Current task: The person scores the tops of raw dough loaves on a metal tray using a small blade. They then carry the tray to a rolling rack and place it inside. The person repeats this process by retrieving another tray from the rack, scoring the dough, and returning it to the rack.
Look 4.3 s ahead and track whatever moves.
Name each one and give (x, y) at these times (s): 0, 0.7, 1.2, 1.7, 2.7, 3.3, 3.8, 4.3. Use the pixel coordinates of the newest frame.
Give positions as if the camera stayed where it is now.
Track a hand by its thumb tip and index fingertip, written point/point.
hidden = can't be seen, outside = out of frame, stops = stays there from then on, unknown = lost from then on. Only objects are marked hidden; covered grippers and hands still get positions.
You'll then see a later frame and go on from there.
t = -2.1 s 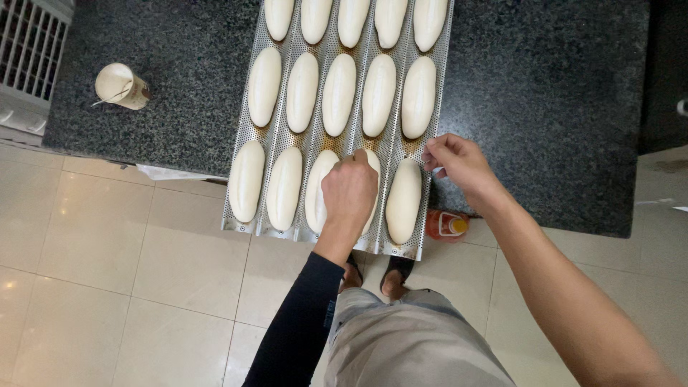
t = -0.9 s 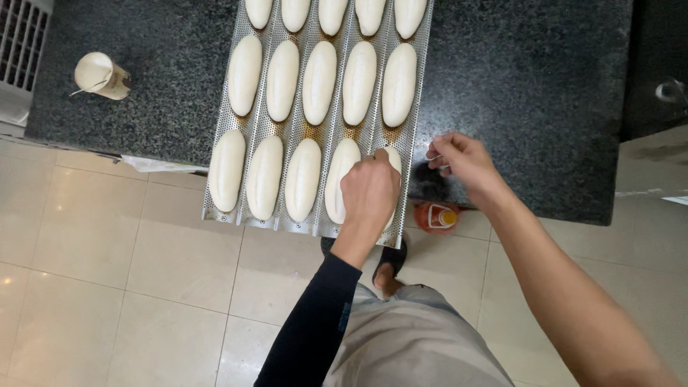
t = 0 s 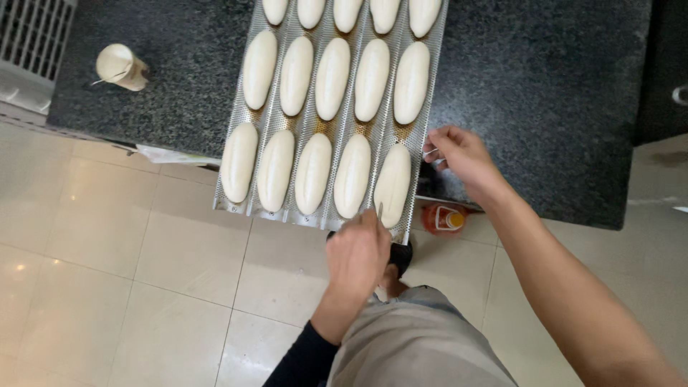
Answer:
small razor blade: (380, 211) (238, 143) (229, 96) (190, 142) (190, 142) (190, 142) hidden hidden
perforated metal tray of dough loaves: (332, 82) (332, 82) (332, 82) (332, 82) (315, 148) (287, 253) outside outside
left hand: (381, 225)/(373, 229) (239, 151)/(242, 152) (232, 107)/(237, 109) (275, 126)/(282, 132) (260, 169)/(282, 177) (234, 183)/(271, 198) (400, 292)/(406, 292) outside
right hand: (432, 132)/(427, 144) (418, 88)/(410, 99) (372, 48)/(369, 63) (458, 60)/(452, 67) (505, 197)/(468, 201) (516, 317)/(458, 284) outside outside

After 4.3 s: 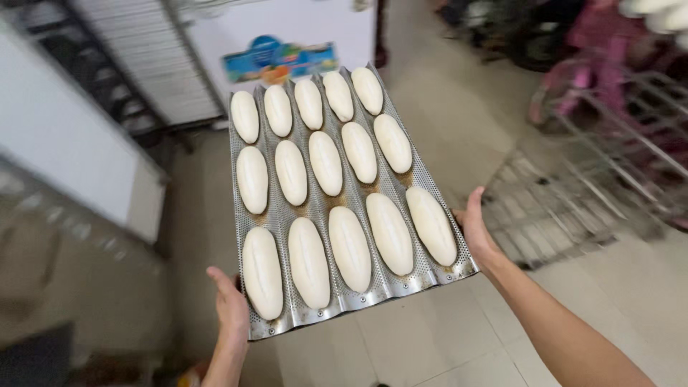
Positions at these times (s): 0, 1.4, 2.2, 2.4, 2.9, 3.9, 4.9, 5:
perforated metal tray of dough loaves: (327, 172) (516, 138) (542, 142) (529, 139) (504, 144) (538, 162) hidden hidden
left hand: (212, 270)/(244, 274) (404, 91)/(407, 124) (465, 76)/(473, 95) (454, 74)/(463, 88) (433, 82)/(438, 99) (463, 70)/(470, 92) outside outside
right hand: (479, 189)/(429, 214) (564, 279)/(518, 269) (637, 238)/(606, 240) (611, 231)/(598, 231) (544, 221)/(537, 213) (568, 241)/(546, 223) outside outside

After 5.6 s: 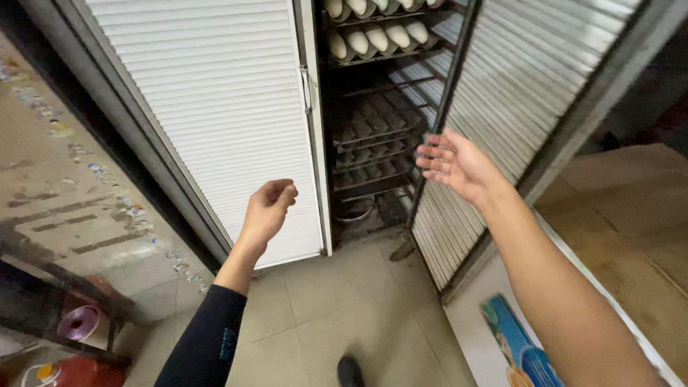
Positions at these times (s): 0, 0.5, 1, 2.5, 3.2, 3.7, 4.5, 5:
perforated metal tray of dough loaves: (378, 40) (378, 40) (363, 40) (374, 53) (374, 76) (377, 97) (394, 207) (260, 332)
left hand: (293, 187)/(293, 182) (331, 90)/(332, 95) (330, 52)/(332, 69) (343, 107)/(343, 116) (285, 111)/(293, 143) (283, 142)/(289, 165) (267, 281)/(282, 291) outside
right hand: (449, 129)/(429, 139) (421, 56)/(417, 72) (407, 42)/(408, 56) (493, 80)/(468, 90) (474, 110)/(463, 124) (482, 133)/(474, 153) (545, 251)/(519, 262) (436, 327)/(418, 338)

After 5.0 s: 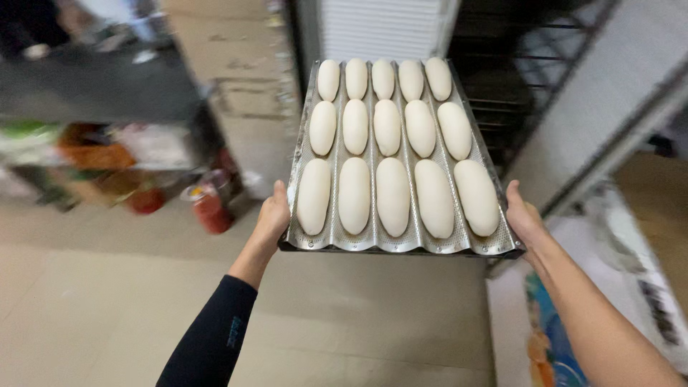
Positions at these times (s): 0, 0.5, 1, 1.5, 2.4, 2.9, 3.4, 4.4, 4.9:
small razor blade: hidden hidden hidden hidden (33, 147) (33, 147) (33, 147) (65, 140) (63, 152)
perforated metal tray of dough loaves: (387, 133) (240, 153) (176, 161) (150, 154) (169, 120) (174, 121) (177, 118) (162, 95) (162, 95)
left hand: (278, 181)/(290, 201) (102, 246)/(133, 260) (21, 256)/(61, 265) outside/(29, 223) (39, 128)/(61, 144) (54, 122)/(71, 144) (58, 118)/(72, 131) (17, 108)/(21, 117) (20, 113)/(23, 121)
right hand: (513, 180)/(492, 201) (344, 172)/(338, 188) (257, 149)/(263, 171) (206, 132)/(213, 153) (181, 94)/(193, 114) (188, 112)/(193, 133) (196, 117)/(200, 133) (18, 62)/(25, 64) (35, 84)/(43, 90)

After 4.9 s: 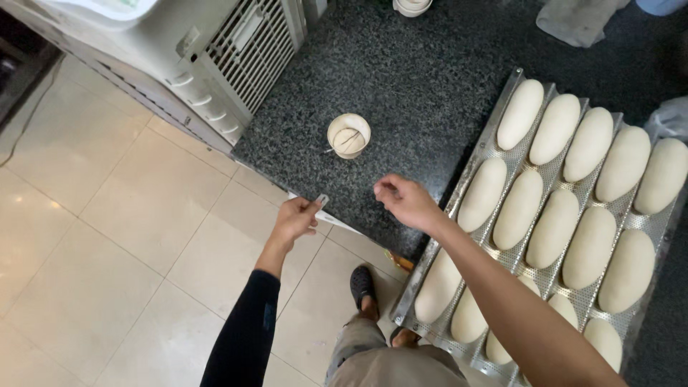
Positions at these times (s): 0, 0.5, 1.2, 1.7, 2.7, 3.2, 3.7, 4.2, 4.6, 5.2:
small razor blade: (320, 201) (401, 171) (492, 153) (456, 85) (446, 26) (449, 48) (452, 72) (465, 35) (470, 46) (478, 64)
perforated metal tray of dough loaves: (553, 229) (553, 229) (553, 229) (553, 229) (553, 229) (553, 229) (553, 229) (553, 229) (553, 229) (444, 183)
left hand: (321, 201)/(318, 212) (409, 169)/(402, 176) (541, 141)/(532, 147) (499, 58)/(490, 63) outside (482, 9)/(477, 9) (492, 29)/(483, 32) (508, 8)/(503, 8) (504, 35)/(502, 35) (517, 21)/(507, 25)
right hand: (377, 191)/(378, 189) (419, 167)/(417, 171) (554, 142)/(544, 144) (578, 89)/(567, 93) (563, 31)/(552, 42) (562, 35)/(551, 46) (564, 31)/(553, 41) (570, 36)/(558, 46) (577, 35)/(567, 43) (605, 72)/(599, 69)

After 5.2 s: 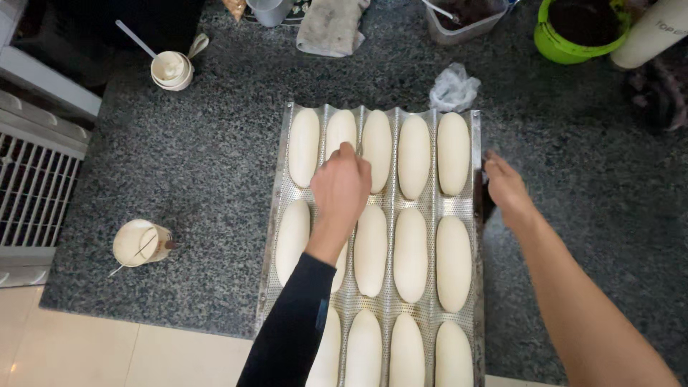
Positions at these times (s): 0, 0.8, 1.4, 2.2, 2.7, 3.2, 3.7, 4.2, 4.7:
small razor blade: (359, 152) (374, 168) (385, 181) (412, 174) (431, 169) (425, 187) (419, 208) (411, 232) (347, 255)
perforated metal tray of dough loaves: (371, 250) (369, 266) (366, 260) (358, 258) (357, 253) (353, 252) (346, 254) (362, 270) (362, 270)
left hand: (358, 158)/(350, 161) (375, 131)/(371, 129) (386, 194)/(378, 193) (413, 143)/(409, 142) (432, 179)/(422, 185) (458, 124)/(453, 123) (445, 217)/(437, 214) (398, 238)/(398, 247) (335, 270)/(335, 276)
right hand: (488, 162)/(484, 151) (476, 189)/(482, 162) (475, 188)/(481, 162) (472, 190)/(480, 161) (470, 190)/(479, 160) (468, 191)/(480, 163) (457, 190)/(469, 160) (451, 198)/(441, 194) (357, 255)/(353, 248)

